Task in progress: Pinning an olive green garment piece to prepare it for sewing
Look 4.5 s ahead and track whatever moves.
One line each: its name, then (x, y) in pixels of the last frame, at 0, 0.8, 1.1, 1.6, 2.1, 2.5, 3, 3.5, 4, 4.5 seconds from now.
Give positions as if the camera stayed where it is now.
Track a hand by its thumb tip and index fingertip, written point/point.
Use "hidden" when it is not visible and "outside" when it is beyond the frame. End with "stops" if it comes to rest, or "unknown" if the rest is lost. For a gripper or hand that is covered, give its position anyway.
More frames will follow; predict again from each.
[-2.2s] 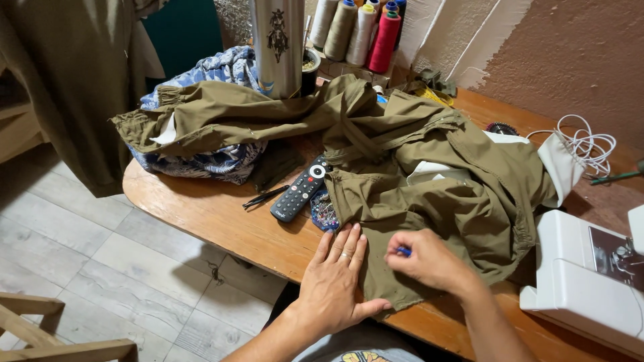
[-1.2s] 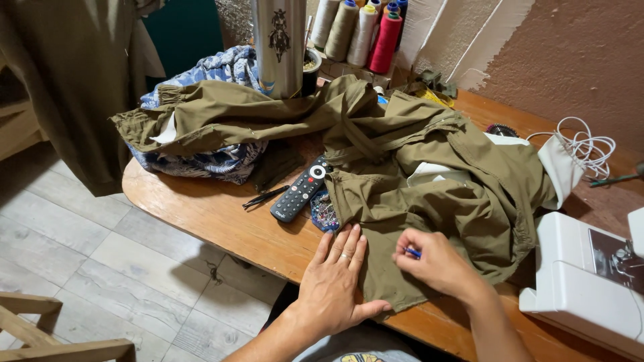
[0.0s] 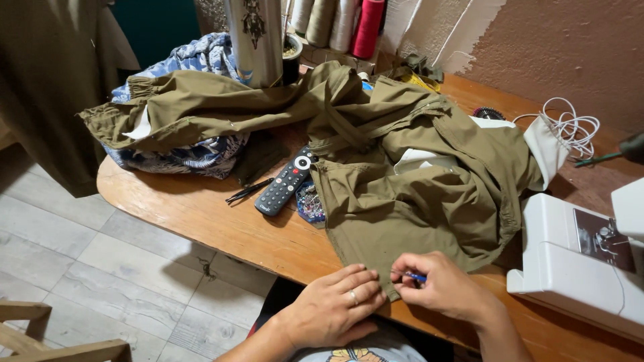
olive green garment: (411, 186) (410, 187) (409, 186) (410, 186) (410, 186) (413, 185) (418, 182) (425, 181) stops
blue thread snips: (416, 277) (412, 266) (414, 260) (408, 263) (448, 255) (461, 277) (487, 295) (509, 312) (529, 327) (548, 317)
left hand: (380, 326)/(385, 296) (379, 331)/(381, 305) (379, 331)/(380, 305) (374, 328)/(364, 306) (380, 332)/(369, 309) (410, 354)/(412, 267) (417, 344)/(422, 262) (412, 349)/(415, 252) (395, 345)/(423, 287) (437, 361)/(450, 274)
right hand: (398, 288)/(397, 284) (395, 280)/(397, 273) (400, 274)/(399, 267) (387, 256)/(385, 274) (450, 224)/(427, 243) (451, 255)/(433, 278) (429, 294)/(415, 296) (466, 297)/(446, 300) (504, 325)/(531, 310) (509, 316)/(542, 316)

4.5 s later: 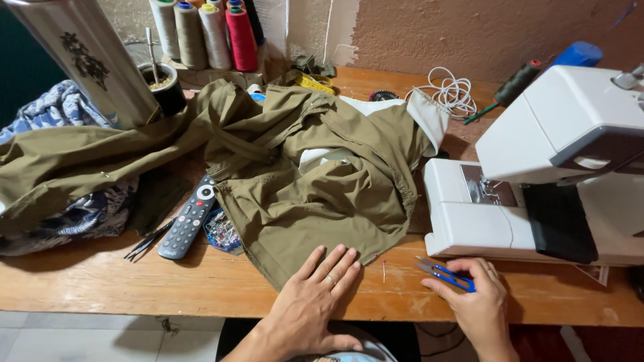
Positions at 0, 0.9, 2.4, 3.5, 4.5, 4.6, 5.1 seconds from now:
red-headed sewing pin: (384, 269) hidden (322, 271) hidden (336, 267) stops
left hand: (364, 351)/(360, 262) (362, 336)/(344, 250) (320, 321)/(309, 312) (319, 325)/(308, 314) (328, 300)/(324, 297) (327, 302)/(324, 300) (328, 301)/(328, 297)
right hand: (426, 281)/(451, 272) (396, 276)/(402, 280) (329, 275)/(323, 271) (322, 241)/(317, 238) (341, 272)/(336, 268) stops

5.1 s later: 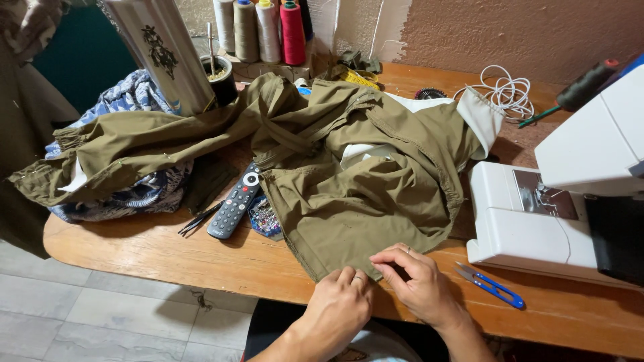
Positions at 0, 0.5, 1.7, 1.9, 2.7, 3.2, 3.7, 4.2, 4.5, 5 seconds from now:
red-headed sewing pin: (370, 261) (369, 262) (373, 265) (377, 270) (383, 277) (382, 281) (380, 279) (379, 275) hidden hidden
left hand: (364, 293)/(364, 289) (365, 278)/(363, 275) (369, 268)/(363, 274) (372, 268)/(362, 278) (370, 269)/(362, 274) (370, 268)/(361, 275) (368, 269)/(358, 277) (368, 268)/(363, 270) stops
right hand: (377, 265)/(373, 261) (376, 265)/(372, 261) (378, 267)/(374, 265) (382, 275)/(380, 272) (384, 282)/(386, 277) (385, 286)/(392, 287) (382, 285)/(389, 288) (383, 280)/(387, 279) (384, 273)/(387, 273) (382, 269)/(384, 269)

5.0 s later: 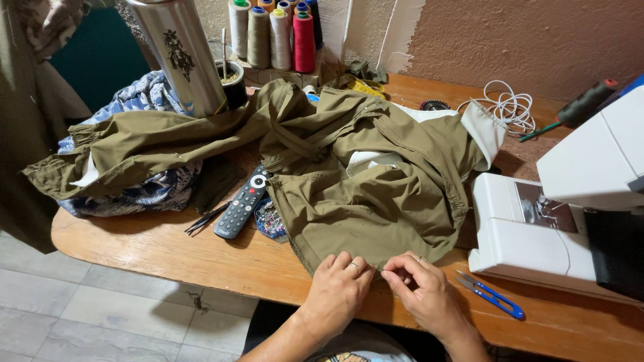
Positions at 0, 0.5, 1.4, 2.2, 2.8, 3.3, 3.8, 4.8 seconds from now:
left hand: (369, 272)/(366, 274) (372, 276)/(365, 277) (367, 274)/(362, 282) (367, 286)/(363, 275) (377, 302)/(364, 281) (383, 355)/(381, 277) (375, 355)/(381, 280) (357, 339)/(351, 257)
right hand: (386, 273)/(387, 274) (384, 279)/(387, 280) (380, 289)/(386, 288) (384, 285)/(387, 275) (385, 290)/(381, 292) (385, 298)/(385, 285) (384, 301)/(380, 275) (354, 245)/(346, 228)

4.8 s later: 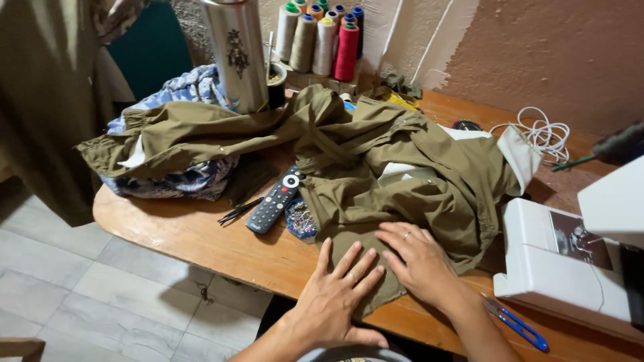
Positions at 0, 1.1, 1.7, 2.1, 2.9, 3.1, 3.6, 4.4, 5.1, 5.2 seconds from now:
round blue pin holder: (303, 218) (295, 224) (291, 226) stops
straight sewing pin: hidden hidden hidden hidden (362, 272) (383, 275) (412, 291) (395, 265) (401, 275) (403, 284)
left hand: (387, 348)/(383, 265) (286, 241)/(275, 233) (282, 242)/(268, 231) (282, 243)/(267, 232) (353, 281)/(355, 275) (379, 288)/(375, 277) (402, 314)/(397, 294) (373, 345)/(393, 298) (379, 328)/(369, 301) (382, 328)/(376, 302)
right hand: (385, 254)/(378, 236) (306, 220)/(301, 214) (287, 222)/(287, 215) (287, 218)/(289, 216) (368, 275)/(369, 272) (387, 281)/(390, 279) (430, 284)/(427, 281) (401, 267)/(394, 267) (406, 273)/(401, 269) (409, 282)/(405, 280)

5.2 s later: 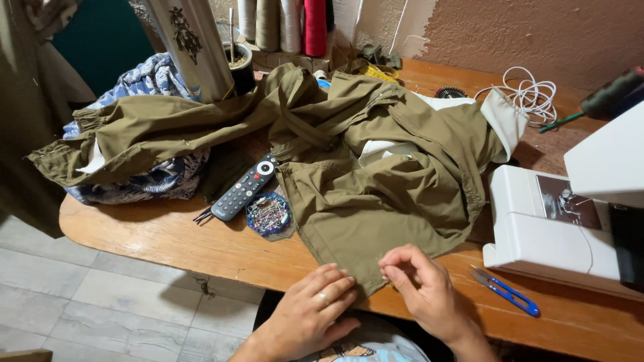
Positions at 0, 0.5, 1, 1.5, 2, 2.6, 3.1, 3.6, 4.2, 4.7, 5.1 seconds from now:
left hand: (363, 319)/(354, 294) (363, 310)/(364, 295) (360, 305)/(359, 299) (364, 299)/(363, 290) (369, 293)/(366, 289) (370, 293)/(367, 287) (367, 291)/(369, 283) stops
right hand: (388, 269)/(384, 267) (380, 276)/(377, 275) (379, 278)/(376, 277) (376, 274)/(376, 274) (380, 268)/(378, 267) (376, 271)/(375, 270) (375, 276)/(377, 276) (379, 300)/(387, 298) (379, 302)/(386, 301) (374, 302)/(382, 301) (374, 294)/(379, 291)

